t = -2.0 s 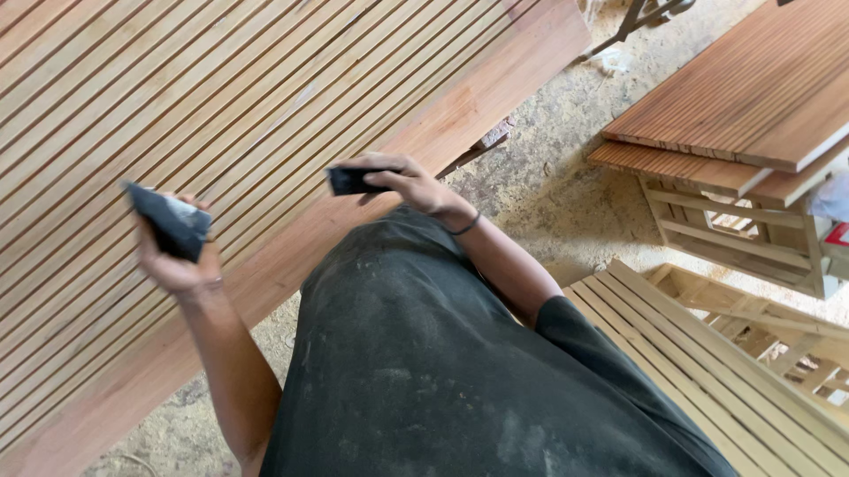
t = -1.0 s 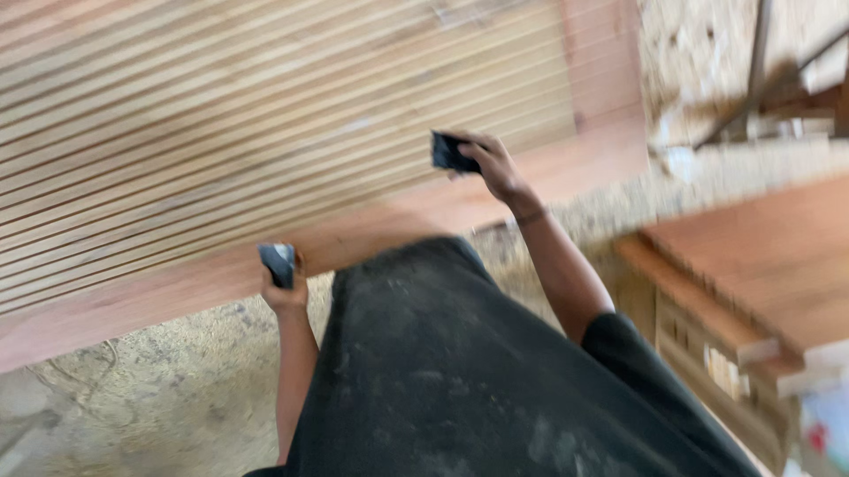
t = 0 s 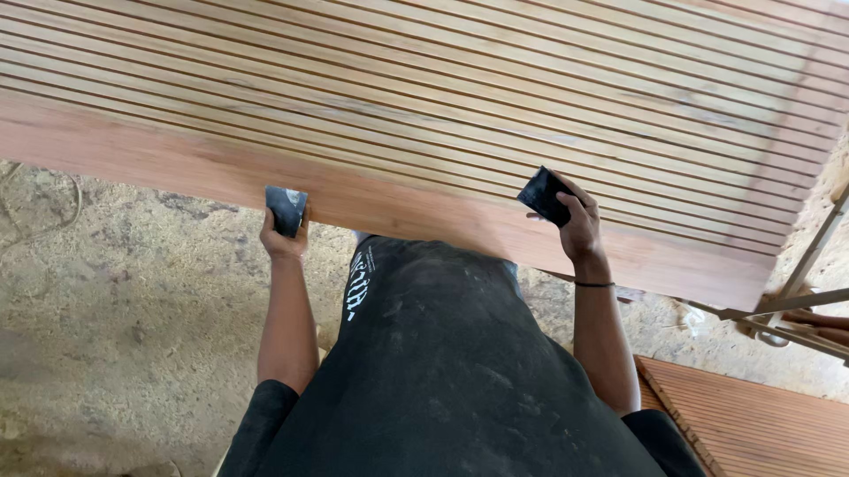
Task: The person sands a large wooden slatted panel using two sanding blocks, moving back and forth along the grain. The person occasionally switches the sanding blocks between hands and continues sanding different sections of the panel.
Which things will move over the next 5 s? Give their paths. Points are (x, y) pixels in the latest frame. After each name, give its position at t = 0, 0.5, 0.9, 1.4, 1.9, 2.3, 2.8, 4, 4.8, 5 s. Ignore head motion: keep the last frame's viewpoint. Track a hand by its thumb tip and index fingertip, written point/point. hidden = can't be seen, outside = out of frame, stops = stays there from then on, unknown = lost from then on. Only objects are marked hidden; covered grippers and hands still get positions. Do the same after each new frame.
wide metal scraper blade with putty: (285, 209) (157, 192) (132, 231) (69, 177) (42, 87) (44, 90) (46, 95) stops
narrow dark scraper blade: (547, 196) (397, 222) (371, 199) (283, 166) (220, 112) (228, 101) (233, 100) (240, 98) (247, 101) (248, 100)
left hand: (264, 206)/(277, 193) (128, 189)/(150, 175) (114, 241)/(125, 224) (53, 179)/(63, 156) (27, 78)/(37, 67) (33, 80)/(40, 76) (36, 83)/(42, 80) stops
right hand: (561, 198)/(549, 175) (409, 222)/(405, 203) (381, 197)/(376, 176) (303, 156)/(288, 140) (217, 117)/(215, 98) (212, 105)/(211, 81) (216, 106)/(217, 83) (221, 103)/(224, 83) (231, 105)/(231, 84) (229, 104)/(229, 83)

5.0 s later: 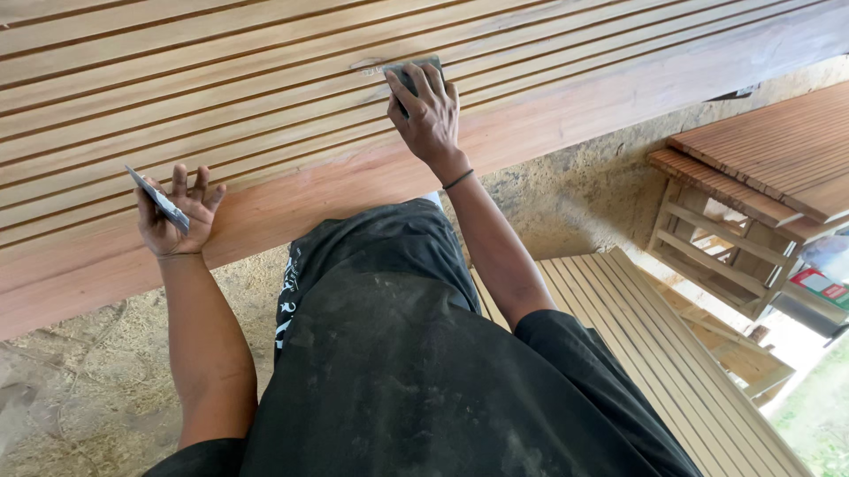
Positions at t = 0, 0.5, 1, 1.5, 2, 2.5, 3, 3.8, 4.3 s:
narrow dark scraper blade: (415, 82) (393, 81) (371, 100) (404, 93) (391, 84) (388, 84) (391, 82) (382, 82) (393, 86)
left hand: (134, 192)/(151, 188) (139, 190)/(153, 186) (135, 184)/(150, 181) (135, 189)/(151, 186) (137, 191)/(155, 188) (135, 192)/(154, 188) (138, 189)/(155, 186) (119, 200)/(144, 182) (137, 180)/(154, 172)
right hand: (391, 98)/(387, 73) (382, 89)/(385, 71) (361, 107)/(362, 89) (382, 110)/(378, 84) (368, 105)/(363, 77) (367, 104)/(362, 78) (372, 106)/(366, 80) (355, 124)/(351, 91) (373, 107)/(367, 82)

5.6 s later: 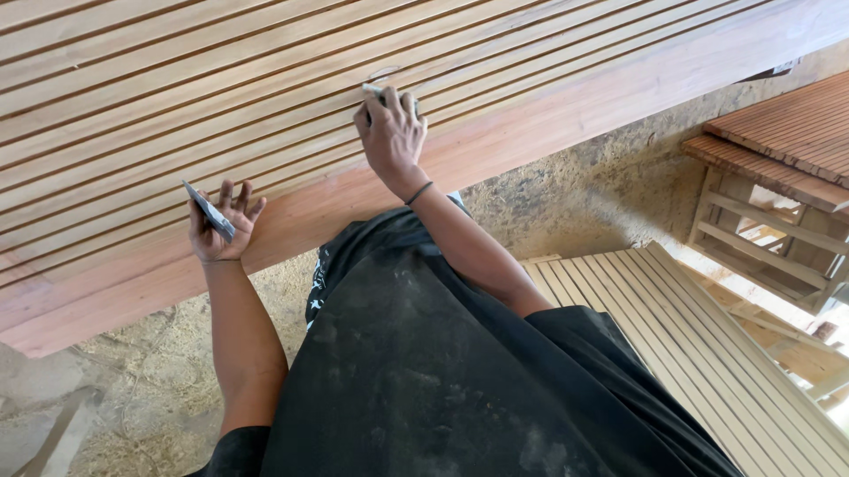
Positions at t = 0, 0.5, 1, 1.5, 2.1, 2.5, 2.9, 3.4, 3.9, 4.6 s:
wide metal scraper blade with putty: (210, 213) (291, 183) (404, 212) (434, 255) (526, 296) (499, 333) (351, 428) outside (200, 460) outside
narrow dark scraper blade: (378, 99) (400, 150) (508, 223) (563, 228) (581, 257) (539, 308) (393, 413) outside outside outside
left hand: (188, 206)/(202, 199) (256, 179)/(272, 158) (362, 216)/(379, 188) (410, 272)/(418, 245) (516, 294)/(504, 256) (490, 334)/(480, 298) (325, 438)/(322, 403) outside outside/(154, 456) outside
right hand: (362, 112)/(365, 98) (409, 160)/(390, 143) (509, 249)/(488, 231) (560, 253)/(545, 255) (576, 283)/(563, 291) (550, 322)/(530, 336) (425, 412)/(393, 434) outside outside outside

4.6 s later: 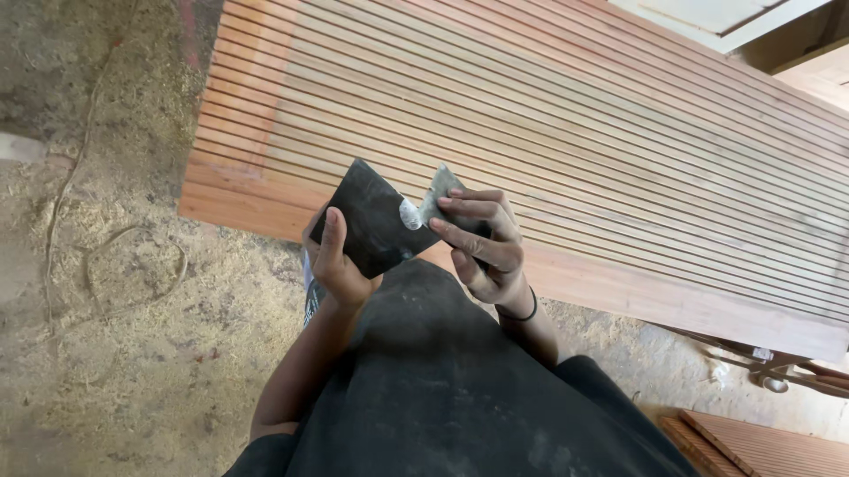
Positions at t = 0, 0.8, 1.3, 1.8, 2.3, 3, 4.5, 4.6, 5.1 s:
wide metal scraper blade with putty: (373, 220) (214, 129) (208, 117) (236, 103) (218, 41) (293, 123) (275, 173) (275, 163) (224, 91)
narrow dark scraper blade: (454, 208) (301, 162) (272, 138) (291, 134) (342, 155) (376, 166) (420, 208) (418, 203) (380, 182)
left hand: (338, 218)/(361, 199) (174, 108)/(201, 124) (182, 102)/(209, 123) (212, 87)/(238, 104) (180, 20)/(207, 18) (291, 105)/(297, 111) (262, 152)/(274, 172) (262, 144)/(272, 158) (216, 73)/(223, 93)
right hand: (448, 249)/(433, 224) (307, 193)/(276, 156) (256, 181)/(229, 136) (269, 171)/(253, 122) (341, 168)/(327, 139) (382, 166)/(373, 151) (427, 204)/(412, 192) (424, 201)/(411, 189) (391, 185)/(387, 167)

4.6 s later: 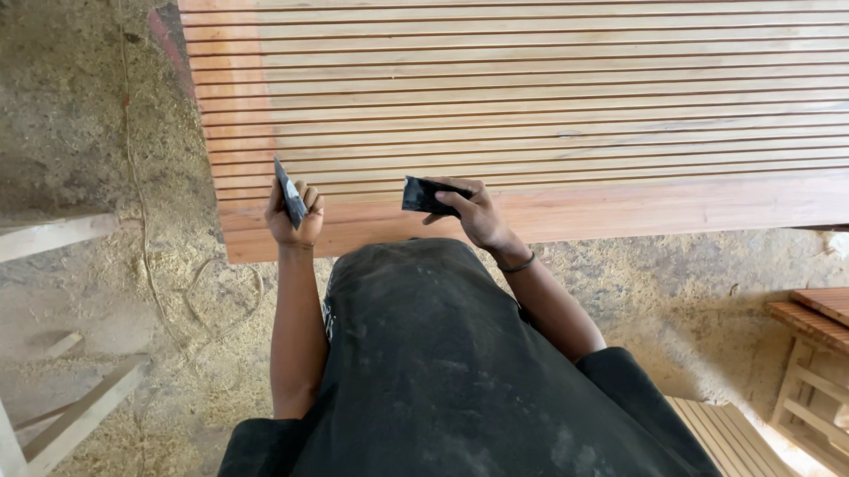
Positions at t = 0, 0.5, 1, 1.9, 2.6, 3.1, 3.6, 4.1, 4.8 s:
wide metal scraper blade with putty: (291, 193) (222, 135) (203, 107) (205, 116) (207, 108) (205, 105) (207, 108) (209, 104) (347, 80)
narrow dark scraper blade: (435, 196) (391, 185) (385, 154) (404, 42) (405, 41) (407, 37) (412, 41) (384, 32) (366, 51)
left hand: (272, 179)/(286, 191) (209, 120)/(222, 139) (201, 105)/(214, 128) (208, 115)/(211, 134) (206, 112)/(213, 127) (204, 105)/(212, 123) (209, 107)/(211, 127) (213, 109)/(214, 127) (318, 68)/(338, 78)
right hand: (440, 193)/(424, 184) (403, 185)/(394, 166) (392, 159)/(386, 143) (389, 64)/(385, 27) (391, 63)/(387, 25) (394, 59)/(389, 22) (403, 57)/(397, 24) (377, 50)/(380, 23) (378, 70)/(366, 38)

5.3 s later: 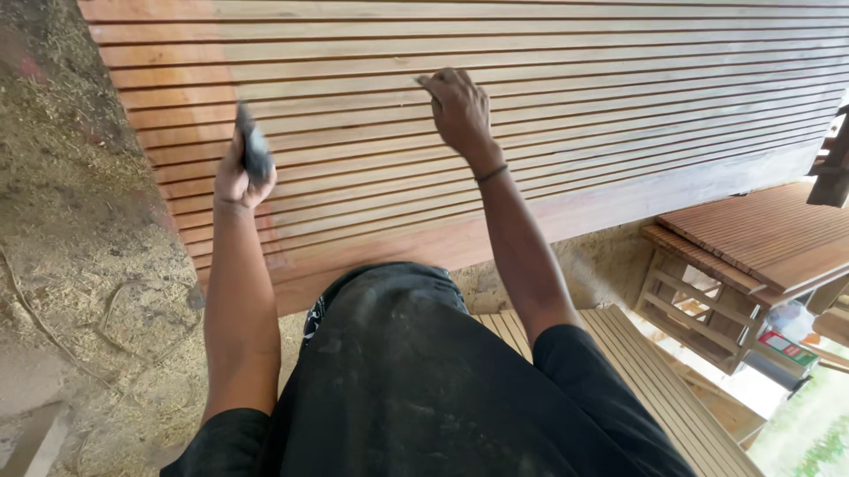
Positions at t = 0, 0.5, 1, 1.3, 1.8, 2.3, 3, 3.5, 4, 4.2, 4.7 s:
wide metal scraper blade with putty: (253, 146) (277, 147) (276, 148) (279, 147) (280, 147) (281, 147) (332, 181) (334, 266) (408, 347) (442, 350) (430, 381)
narrow dark scraper blade: (428, 87) (408, 54) (415, 56) (425, 47) (421, 50) (422, 64) (422, 202) (415, 306) (484, 347) (496, 348) (491, 378)
left hand: (238, 123)/(259, 115) (260, 132)/(282, 133) (260, 131)/(283, 133) (263, 131)/(286, 132) (263, 130)/(286, 134) (265, 130)/(290, 129) (315, 168)/(334, 154) (306, 269)/(321, 252) (398, 354)/(397, 323) (436, 353)/(432, 326) (418, 400)/(410, 379)
right hand: (432, 86)/(417, 77) (416, 56)/(403, 54) (426, 55)/(409, 59) (433, 50)/(421, 51) (431, 56)/(414, 55) (424, 74)/(417, 55) (428, 209)/(419, 180) (431, 317)/(401, 308) (480, 363)/(469, 366) (491, 360)/(481, 361) (497, 381)/(488, 387)

